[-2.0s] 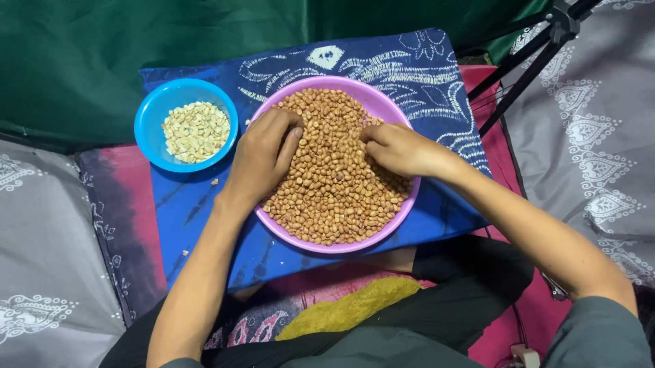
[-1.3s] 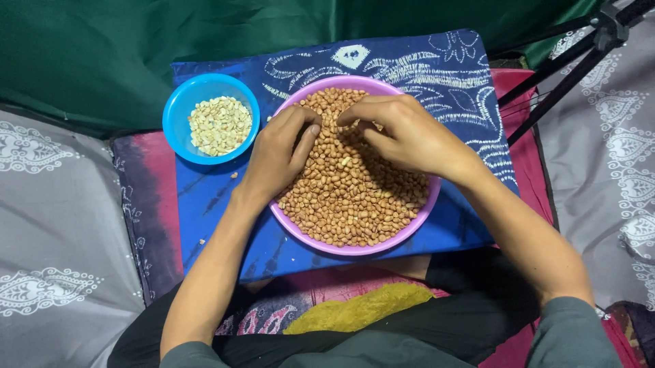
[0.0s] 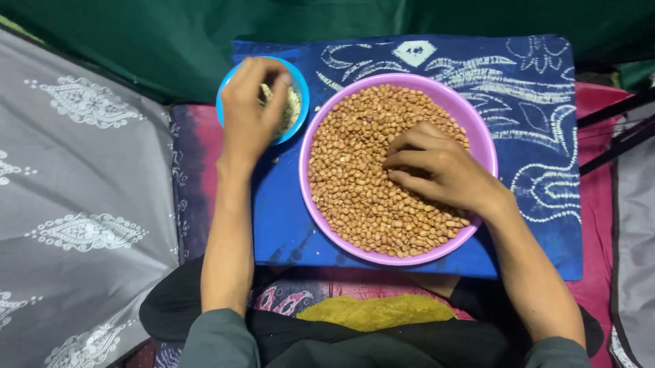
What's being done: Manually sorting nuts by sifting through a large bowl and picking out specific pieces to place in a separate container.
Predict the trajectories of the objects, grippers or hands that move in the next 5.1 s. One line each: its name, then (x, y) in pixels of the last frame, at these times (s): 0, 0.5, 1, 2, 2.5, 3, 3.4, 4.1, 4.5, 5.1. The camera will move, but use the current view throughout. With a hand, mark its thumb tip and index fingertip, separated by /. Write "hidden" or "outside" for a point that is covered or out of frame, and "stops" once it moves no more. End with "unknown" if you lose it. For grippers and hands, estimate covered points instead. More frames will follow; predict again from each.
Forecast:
pale split peanut piece: (346, 158) (346, 158) (346, 158) (346, 158) (346, 158) (350, 160) (352, 158) (339, 134) hidden hidden
left hand: (287, 81)/(283, 78) (275, 106)/(273, 105) (337, 153)/(341, 148) (348, 167)/(347, 157) (350, 161)/(349, 145) (346, 164)/(355, 153) (346, 160)/(355, 151) (335, 133)/(332, 128) (251, 99)/(253, 100) (372, 167)/(380, 142)
right hand: (392, 180)/(387, 171) (412, 148)/(405, 145) (441, 130)/(433, 125) (423, 139)/(420, 134) (423, 140)/(419, 137) (422, 141)/(420, 137) (421, 142)/(418, 137) (420, 140)/(416, 135) (416, 141)/(414, 135) (430, 125)/(427, 120)

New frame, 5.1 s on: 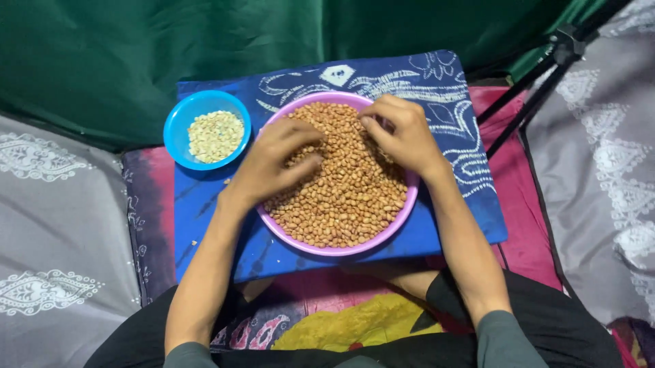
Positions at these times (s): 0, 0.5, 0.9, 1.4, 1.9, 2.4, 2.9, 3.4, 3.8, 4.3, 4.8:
left hand: (321, 161)/(323, 139) (279, 117)/(289, 113) (271, 126)/(282, 121) (289, 166)/(299, 159) (305, 173)/(306, 172) (312, 165)/(304, 165) (314, 165)/(307, 158) (314, 160)/(309, 160) (317, 159)/(314, 155) (251, 114)/(246, 107) (207, 114)/(202, 108)
right hand: (364, 120)/(361, 117) (297, 176)/(287, 174) (323, 170)/(325, 167) (355, 147)/(343, 142) (355, 144)/(345, 139) (372, 117)/(367, 116) (369, 116)/(362, 118) (369, 117)/(363, 119) (367, 116)/(362, 115) (369, 116)/(360, 110) (368, 117)/(359, 109)

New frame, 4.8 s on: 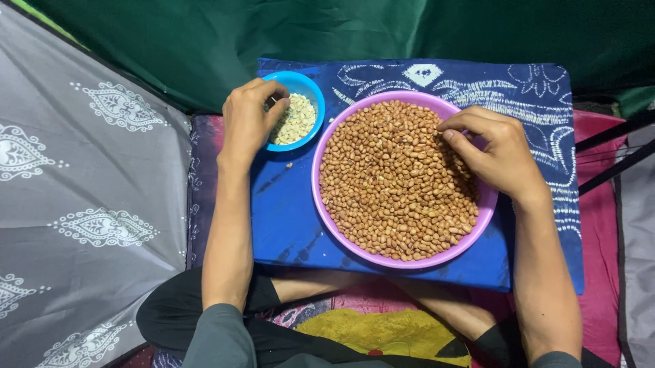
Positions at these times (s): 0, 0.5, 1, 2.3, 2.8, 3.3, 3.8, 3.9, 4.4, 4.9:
left hand: (285, 104)/(283, 97) (298, 105)/(300, 103) (376, 152)/(375, 145) (374, 155)/(376, 149) (351, 128)/(350, 121) (280, 120)/(281, 116) (326, 115)/(338, 104) (366, 137)/(378, 115) (396, 172)/(404, 130) (385, 154)/(396, 131)
right hand: (450, 136)/(442, 127) (444, 134)/(438, 133) (446, 141)/(440, 139) (438, 142)/(430, 133) (440, 142)/(433, 133) (440, 141)/(432, 132) (443, 131)/(437, 128) (439, 128)/(429, 119) (423, 132)/(401, 138) (424, 148)/(406, 140)

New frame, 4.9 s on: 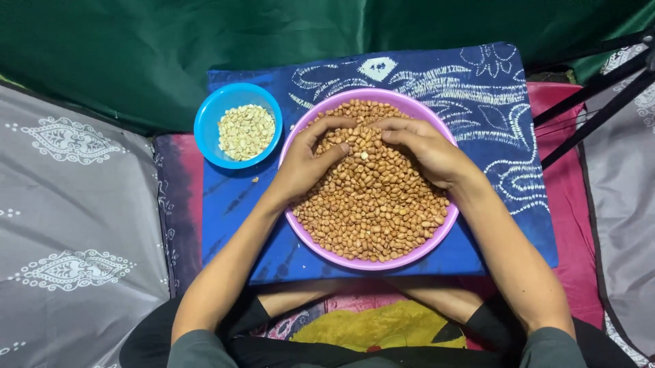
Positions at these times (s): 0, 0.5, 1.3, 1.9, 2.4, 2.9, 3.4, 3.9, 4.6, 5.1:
left hand: (348, 149)/(356, 124) (347, 149)/(352, 121) (344, 155)/(353, 120) (340, 175)/(355, 132) (347, 169)/(354, 130) (344, 161)/(353, 137) (345, 163)/(353, 144) (334, 151)/(347, 140) (345, 157)/(347, 147) (348, 153)/(344, 149)
right hand: (387, 137)/(369, 130) (384, 145)/(366, 137) (377, 157)/(361, 146) (366, 176)/(366, 163) (370, 175)/(369, 172) (366, 167)/(355, 159) (366, 172)/(356, 164) (380, 153)/(380, 149) (380, 142)/(379, 136) (379, 136)/(378, 130)

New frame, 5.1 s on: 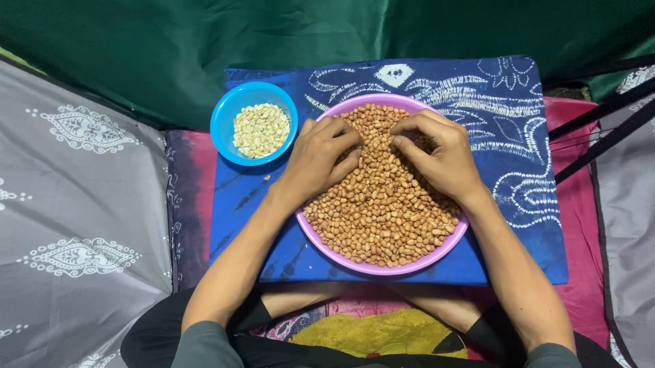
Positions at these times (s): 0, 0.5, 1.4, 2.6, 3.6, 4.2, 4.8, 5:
left hand: (362, 154)/(357, 150) (359, 151)/(360, 148) (264, 123)/(260, 118) (341, 154)/(344, 146) (250, 114)/(246, 116) (277, 105)/(266, 123) (385, 147)/(383, 121) (384, 145)/(382, 128)

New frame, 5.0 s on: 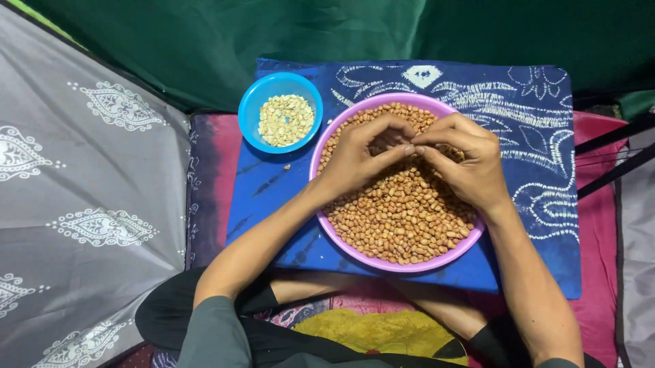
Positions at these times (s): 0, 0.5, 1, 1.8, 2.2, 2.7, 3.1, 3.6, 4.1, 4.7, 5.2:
pale split peanut piece: (411, 146) (371, 155) hidden hidden hidden hidden hidden hidden hidden hidden hidden
left hand: (413, 150)/(413, 133) (366, 154)/(370, 150) (305, 106)/(305, 99) (336, 134)/(343, 127) (366, 167)/(371, 159) (377, 167)/(378, 162) (382, 158)/(381, 154) (338, 116)/(342, 109) (273, 104)/(275, 102) (287, 116)/(291, 104) (298, 118)/(298, 103)

